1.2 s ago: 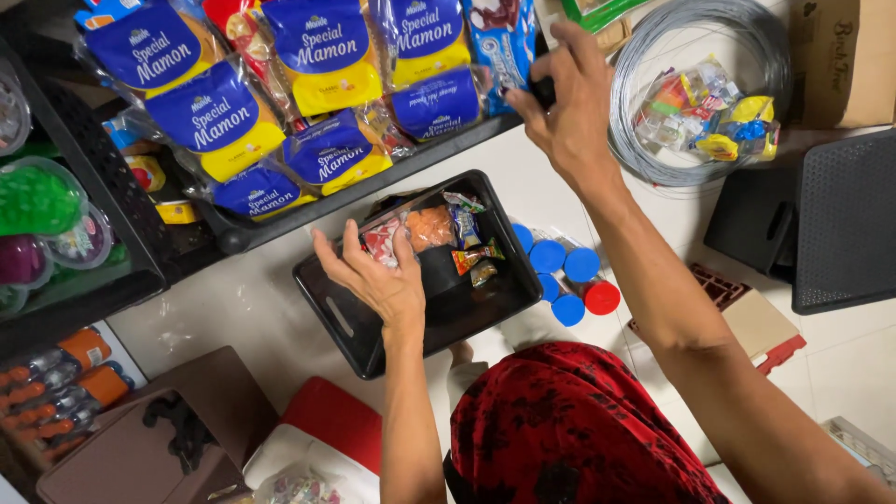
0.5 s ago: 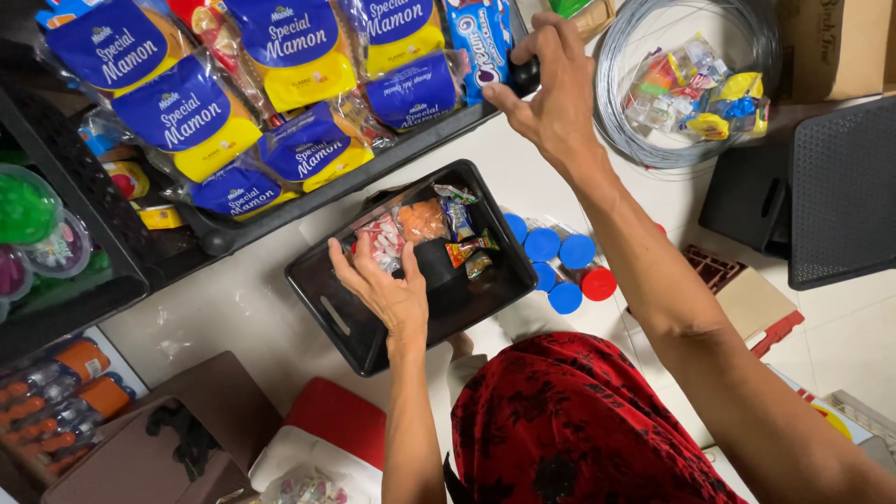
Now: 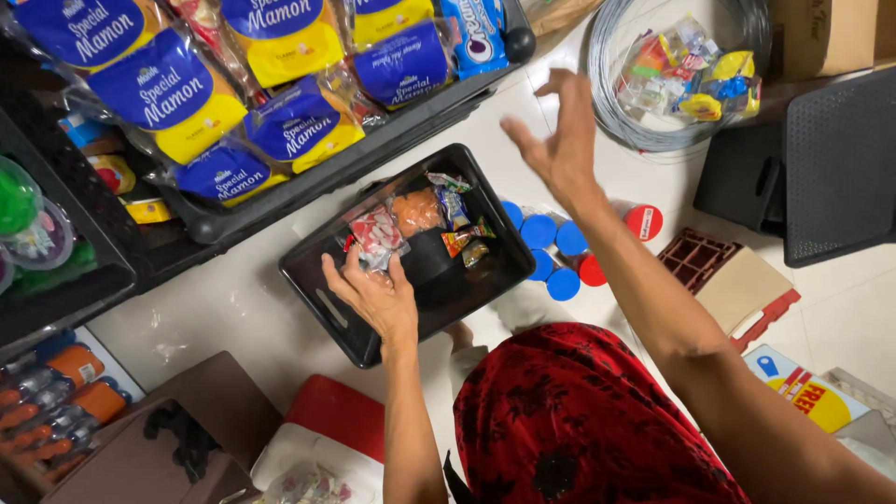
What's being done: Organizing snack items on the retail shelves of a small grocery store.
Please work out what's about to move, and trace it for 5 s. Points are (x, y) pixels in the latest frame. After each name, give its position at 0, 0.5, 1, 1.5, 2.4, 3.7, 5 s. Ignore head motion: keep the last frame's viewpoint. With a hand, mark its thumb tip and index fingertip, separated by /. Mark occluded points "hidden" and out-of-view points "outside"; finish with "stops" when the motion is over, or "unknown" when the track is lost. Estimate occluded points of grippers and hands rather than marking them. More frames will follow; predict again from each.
blue snack packet: (452, 207) (452, 207) (452, 207) (452, 207) (452, 207) (472, 209) (412, 338)
left hand: (396, 257)/(353, 246) (410, 325)/(377, 313) (409, 375)/(382, 363) (420, 377)/(396, 364) (413, 357)/(398, 345) (413, 329)/(401, 314) (408, 343)/(403, 332)
right hand: (502, 129)/(539, 96) (501, 295)/(500, 279) (481, 352)/(478, 342) (494, 355)/(494, 344) (475, 278)/(472, 268) (476, 231)/(492, 209) (440, 323)/(435, 314)

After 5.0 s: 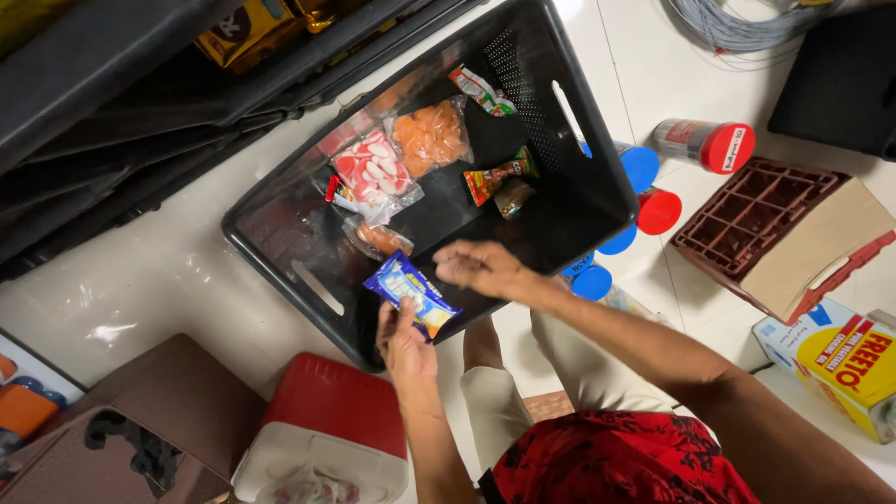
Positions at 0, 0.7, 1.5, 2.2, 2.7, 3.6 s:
blue snack packet: (410, 293) (410, 293) (407, 294) (407, 287) (432, 268) (460, 217)
small gold-brown snack packet: (512, 197) (488, 218) (455, 246) (461, 245) (461, 254) (455, 237)
left hand: (406, 300)/(399, 287) (414, 297)/(398, 284) (409, 299)/(394, 283) (405, 296)/(389, 274) (436, 278)/(430, 267) (399, 306)/(384, 294)
right hand: (443, 270)/(437, 260) (500, 204)/(504, 194) (471, 217)/(438, 224) (465, 263)/(441, 222) (472, 254)/(458, 230) (465, 232)/(459, 223)

